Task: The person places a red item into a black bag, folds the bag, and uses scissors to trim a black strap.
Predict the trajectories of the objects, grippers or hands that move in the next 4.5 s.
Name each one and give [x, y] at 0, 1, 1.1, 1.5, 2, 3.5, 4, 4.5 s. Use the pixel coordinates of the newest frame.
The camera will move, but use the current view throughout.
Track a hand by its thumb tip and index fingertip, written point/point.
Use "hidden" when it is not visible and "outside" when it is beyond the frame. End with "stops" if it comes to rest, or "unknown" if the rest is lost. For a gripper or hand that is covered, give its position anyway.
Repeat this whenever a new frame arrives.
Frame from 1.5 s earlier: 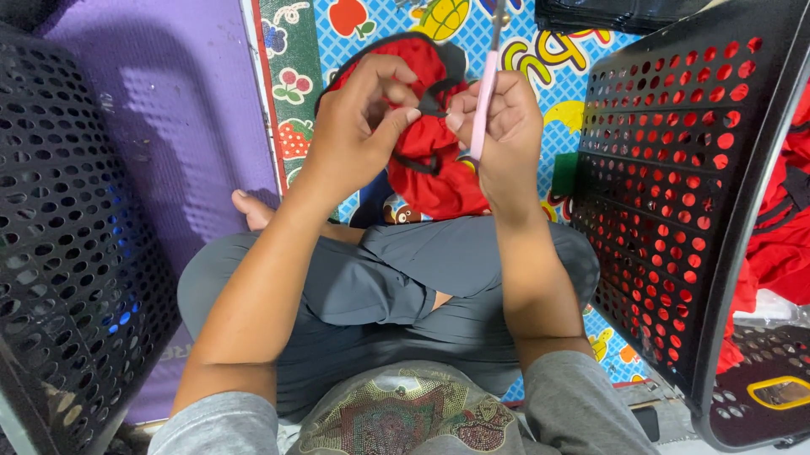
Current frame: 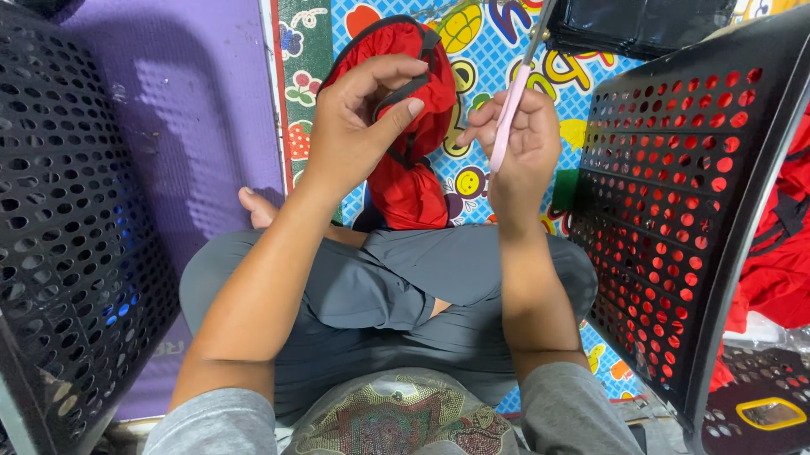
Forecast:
red garment with black straps: [411, 124] [388, 110] [390, 110] [381, 106] [344, 95] [344, 96] stops
pink-handled scissors: [525, 67] [474, 76] [470, 75] [469, 73] [428, 105] [427, 105] [429, 101] [432, 95]
left hand: [417, 100]/[421, 68] [393, 82]/[373, 46] [393, 80]/[372, 44] [372, 68]/[349, 24] [333, 55]/[299, 8] [327, 54]/[299, 14] [326, 53]/[302, 15] [335, 53]/[306, 14]
right hand: [480, 120]/[496, 102] [440, 148]/[464, 117] [438, 149]/[462, 118] [436, 151]/[463, 117] [440, 168]/[457, 145] [453, 167]/[458, 152] [457, 164]/[464, 139] [460, 150]/[465, 136]

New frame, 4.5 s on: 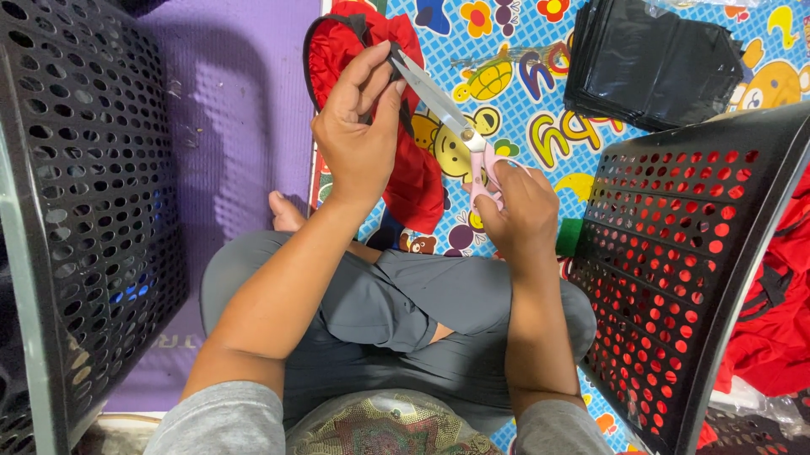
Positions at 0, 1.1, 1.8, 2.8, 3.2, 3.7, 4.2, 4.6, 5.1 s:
red garment with black straps: [402, 126] [406, 127] [406, 126] [394, 119] [392, 118] [403, 120] [423, 133] [420, 139] [389, 140]
pink-handled scissors: [468, 134] [467, 129] [488, 124] [464, 135] [463, 134] [493, 124] [500, 123] [501, 126] [480, 142]
left hand: [397, 85]/[383, 50] [403, 89]/[384, 44] [403, 87]/[381, 43] [388, 76]/[365, 30] [386, 74]/[363, 30] [409, 88]/[392, 30] [425, 103]/[432, 54] [431, 100]/[428, 79] [392, 82]/[377, 64]
right hand: [487, 186]/[494, 174] [471, 181]/[491, 168] [491, 183]/[498, 172] [475, 189]/[491, 174] [481, 188]/[489, 174] [486, 183]/[506, 169] [487, 186]/[508, 168] [488, 186]/[511, 170] [489, 194]/[503, 178]

